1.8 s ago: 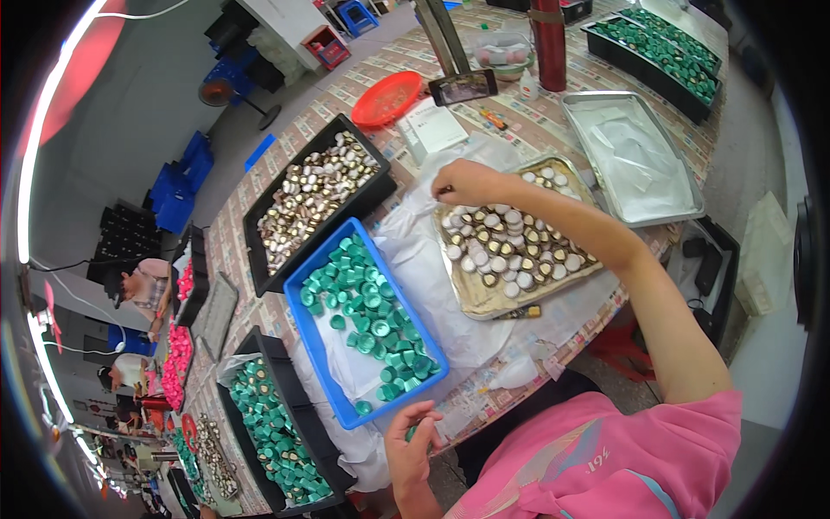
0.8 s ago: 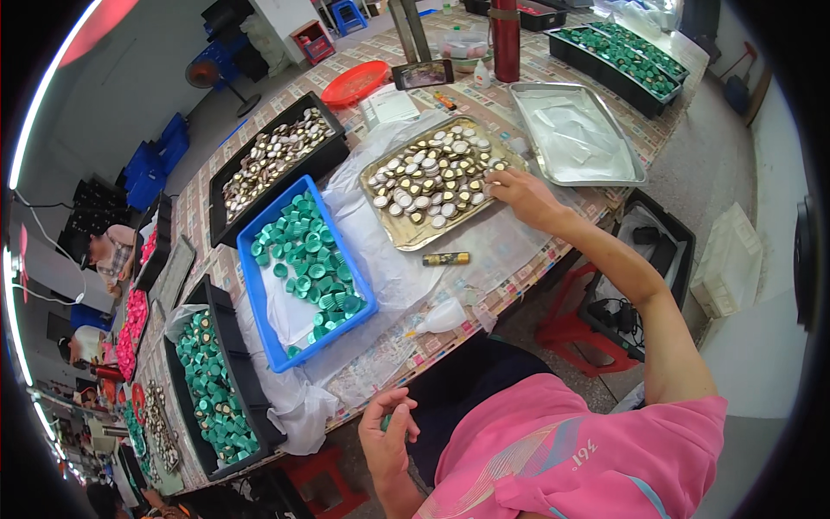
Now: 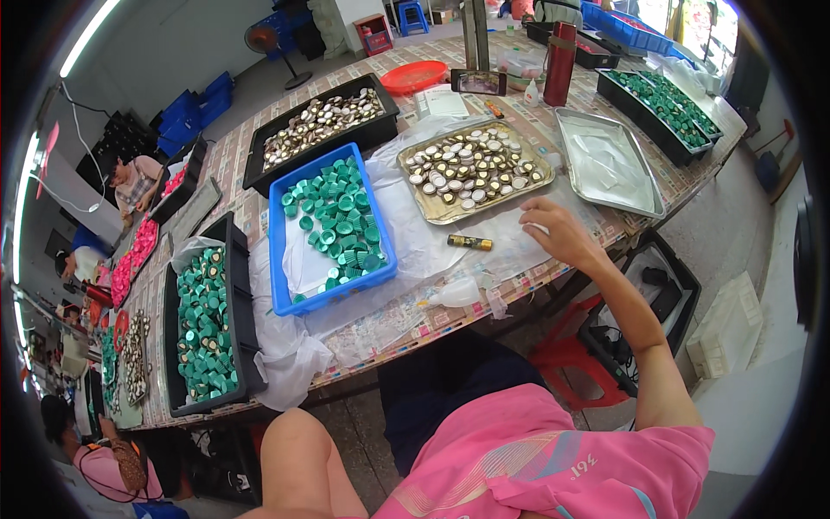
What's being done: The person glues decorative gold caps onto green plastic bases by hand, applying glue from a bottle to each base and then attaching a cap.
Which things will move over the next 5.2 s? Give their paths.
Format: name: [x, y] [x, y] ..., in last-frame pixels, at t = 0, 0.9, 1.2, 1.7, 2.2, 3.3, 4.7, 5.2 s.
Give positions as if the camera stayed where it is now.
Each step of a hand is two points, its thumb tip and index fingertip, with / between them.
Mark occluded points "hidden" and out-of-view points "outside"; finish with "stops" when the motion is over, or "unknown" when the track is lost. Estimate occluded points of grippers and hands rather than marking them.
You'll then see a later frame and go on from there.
white glue bottle with yellow nozzle: [456, 293] [456, 293] [456, 293] [456, 293] [452, 293] [396, 364] [354, 450] [355, 449]
green fluted plastic base: hidden hidden hidden [404, 325] [386, 336] hidden hidden hidden
green fluted plastic base: hidden hidden hidden [413, 342] [388, 358] [427, 385] [341, 461] [341, 457]
right hand: [531, 228]/[527, 221] [486, 309]/[481, 302] [480, 309]/[477, 302] [472, 284]/[469, 273] [444, 291]/[442, 268] [464, 283]/[463, 268] [316, 414]/[335, 424] [318, 413]/[338, 422]

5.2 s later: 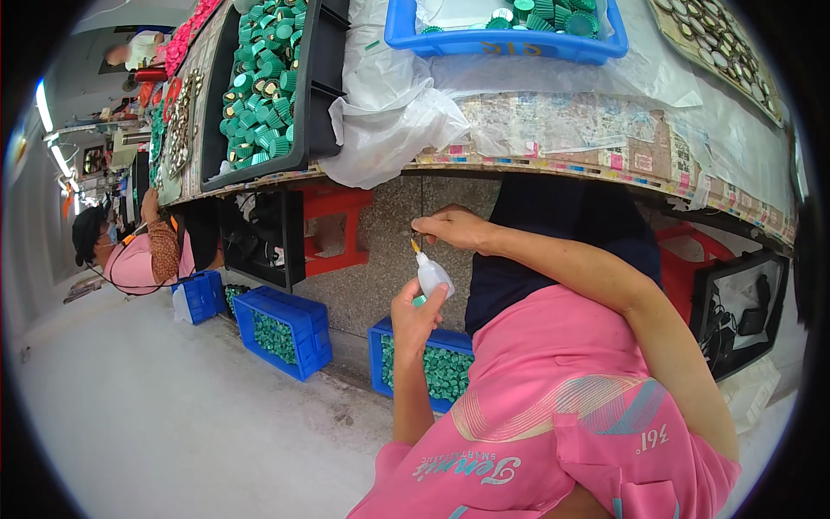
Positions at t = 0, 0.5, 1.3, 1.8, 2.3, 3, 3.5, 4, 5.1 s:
white glue bottle with yellow nozzle: [433, 278] [435, 277] [441, 275] [531, 261] [695, 221] [732, 163] [738, 168] [722, 180] [716, 189]
green fluted plastic base: hidden hidden hidden hidden hidden [663, 129] [656, 140] [651, 146] [664, 162]
green fluted plastic base: [419, 301] [422, 301] [428, 300] [515, 291] [687, 243] [654, 172] [642, 186] [639, 190] [652, 204]
left hand: [444, 285]/[439, 282] [448, 285]/[442, 284] [453, 288]/[446, 285] [551, 284]/[548, 256] [718, 251]/[709, 241] [637, 101]/[671, 101] [636, 119]/[657, 118] [624, 123]/[655, 124] [646, 139]/[663, 142]
right hand: [413, 225]/[434, 244] [418, 221]/[436, 242] [427, 226]/[442, 236] [752, 161]/[761, 141] [733, 227]/[729, 192] [762, 151]/[735, 126] [753, 165]/[750, 141] [730, 182]/[743, 154] [727, 193]/[748, 165]

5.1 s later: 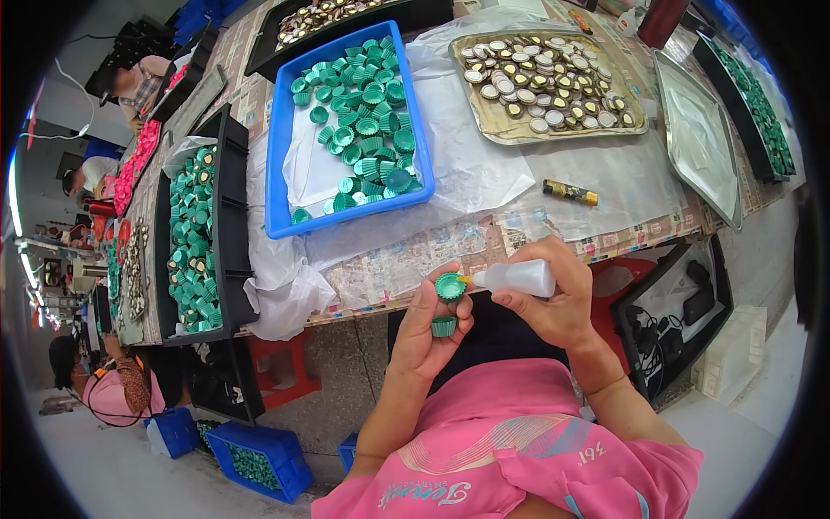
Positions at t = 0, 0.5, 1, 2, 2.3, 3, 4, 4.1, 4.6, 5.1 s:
white glue bottle with yellow nozzle: [519, 278] [528, 264] [504, 241] [497, 231] stops
green fluted plastic base: [450, 287] [425, 282] [412, 269] [446, 283] [444, 272] [444, 282] [436, 291] [438, 291] [422, 290] hidden
green fluted plastic base: [444, 326] [424, 326] [396, 303] [441, 330] [436, 316] [439, 317] [438, 326] [438, 327] [424, 329] [401, 311]
gold and brown decorative cap: hidden hidden hidden [521, 124] [474, 242] [451, 279] [438, 294] [439, 295] [421, 293] hidden
left hand: [420, 282]/[454, 265] [422, 292]/[416, 262] [428, 285]/[394, 255] [426, 298]/[439, 256] [419, 278]/[436, 246] [419, 282]/[442, 257] [442, 295]/[444, 269] [438, 292]/[445, 268] [423, 293]/[433, 274] [158, 290]/[146, 282]
right hand: [496, 298]/[517, 259] [505, 286]/[529, 253] [506, 252]/[512, 227] [530, 130]/[523, 118] [486, 253]/[471, 227] [461, 296]/[457, 264] [460, 316]/[451, 285] [459, 320]/[451, 288] [460, 319]/[452, 295] [465, 323]/[458, 309]

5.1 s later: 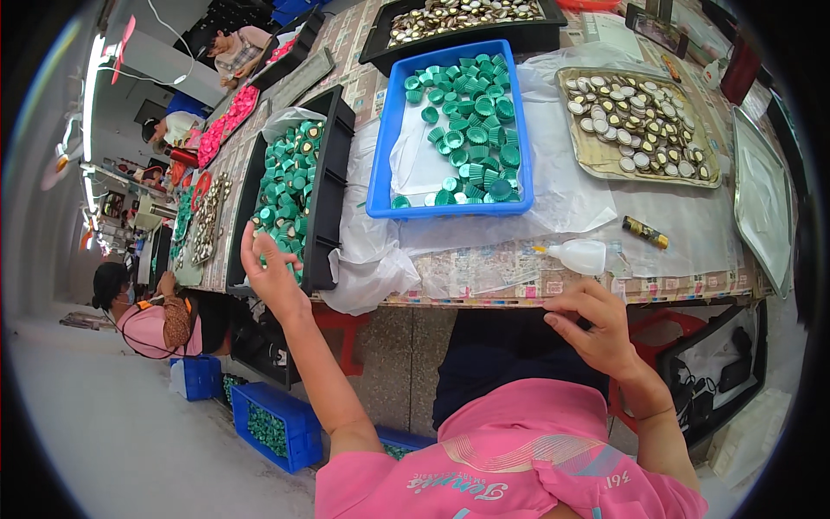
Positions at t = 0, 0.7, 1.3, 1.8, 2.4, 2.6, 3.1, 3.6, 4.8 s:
white glue bottle with yellow nozzle: [578, 256] [570, 261] [586, 295] [577, 304] [577, 304] [585, 299] [570, 273] [573, 264] [573, 264]
green fluted plastic base: [499, 302] [477, 277] [513, 289] [513, 292] [514, 291] [511, 288] [502, 274] [527, 280] [540, 288]
left hand: [269, 235]/[254, 226] [456, 274]/[492, 260] [495, 288]/[509, 267] [499, 297]/[513, 274] [509, 304]/[514, 278] [500, 298]/[500, 274] [501, 293]/[493, 261] [519, 301]/[509, 263] [517, 289]/[539, 266]
right hand: [551, 320]/[551, 306] [567, 272]/[573, 243] [569, 303]/[586, 264] [552, 314]/[570, 283] [554, 312]/[573, 282] [562, 307]/[584, 280] [570, 280]/[580, 257] [644, 189]/[645, 173] [579, 289]/[569, 263]

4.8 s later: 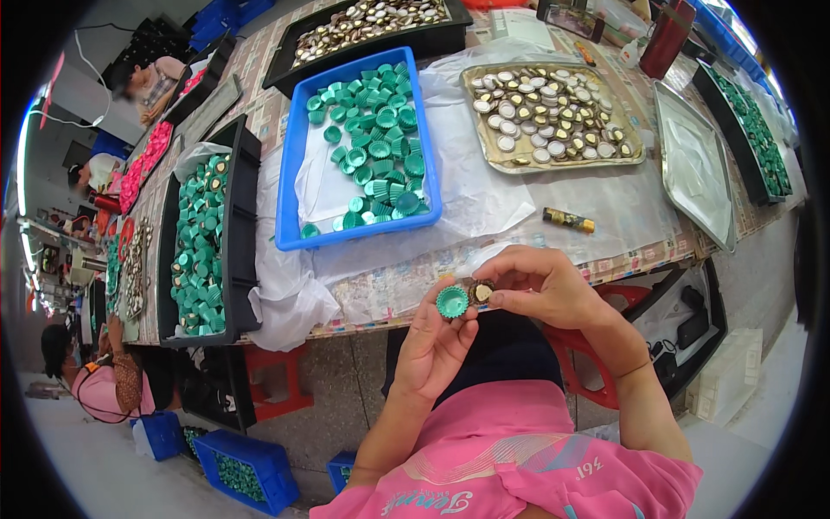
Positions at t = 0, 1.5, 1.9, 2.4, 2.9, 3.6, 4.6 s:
green fluted plastic base: [453, 302] [464, 310] [454, 315] [259, 303] hidden hidden hidden
gold and brown decorative cap: [481, 293] [470, 312] [454, 317] hidden hidden hidden hidden
handful of green plastic bases: hidden hidden hidden hidden hidden [389, 181] [309, 165]
left hand: [426, 309]/[448, 279] [458, 319]/[467, 288] [454, 317]/[467, 292] [259, 302]/[255, 288] [318, 218]/[310, 192] [398, 199]/[393, 164] [292, 141]/[314, 131]
right hand: [495, 298]/[479, 272] [491, 323]/[484, 309] [484, 323]/[477, 312] [496, 328]/[489, 317] [505, 334]/[500, 324] [530, 326]/[527, 316] [517, 340]/[515, 331]

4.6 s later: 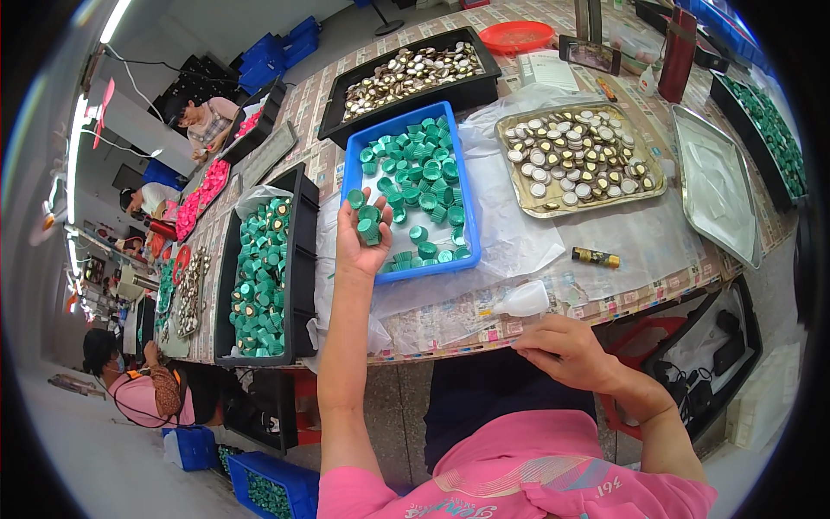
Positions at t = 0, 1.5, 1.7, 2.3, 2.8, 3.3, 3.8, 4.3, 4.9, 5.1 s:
white glue bottle with yellow nozzle: [523, 301] [523, 301] [516, 301] [534, 315] [520, 329] [518, 331] [528, 320] [518, 303] [526, 297] [526, 297]
handful of green plastic bases: [366, 218] [442, 355] [440, 356] [439, 359] [447, 359] [451, 358] [440, 349] [464, 355] [487, 358] [481, 357]
left hand: [351, 198]/[368, 190] [429, 334]/[456, 322] [427, 343]/[448, 325] [434, 349]/[445, 324] [438, 342]/[452, 325] [448, 346]/[457, 327] [457, 350]/[438, 326] [450, 340]/[472, 320] [480, 348]/[493, 323] [479, 352]/[482, 323]
right hand: [526, 354]/[522, 346] [504, 304]/[502, 279] [502, 318]/[502, 291] [496, 336]/[506, 308] [486, 345]/[496, 320] [491, 345]/[500, 319] [507, 334]/[523, 309] [520, 308]/[523, 286] [546, 199]/[537, 191] [538, 196]/[533, 192]

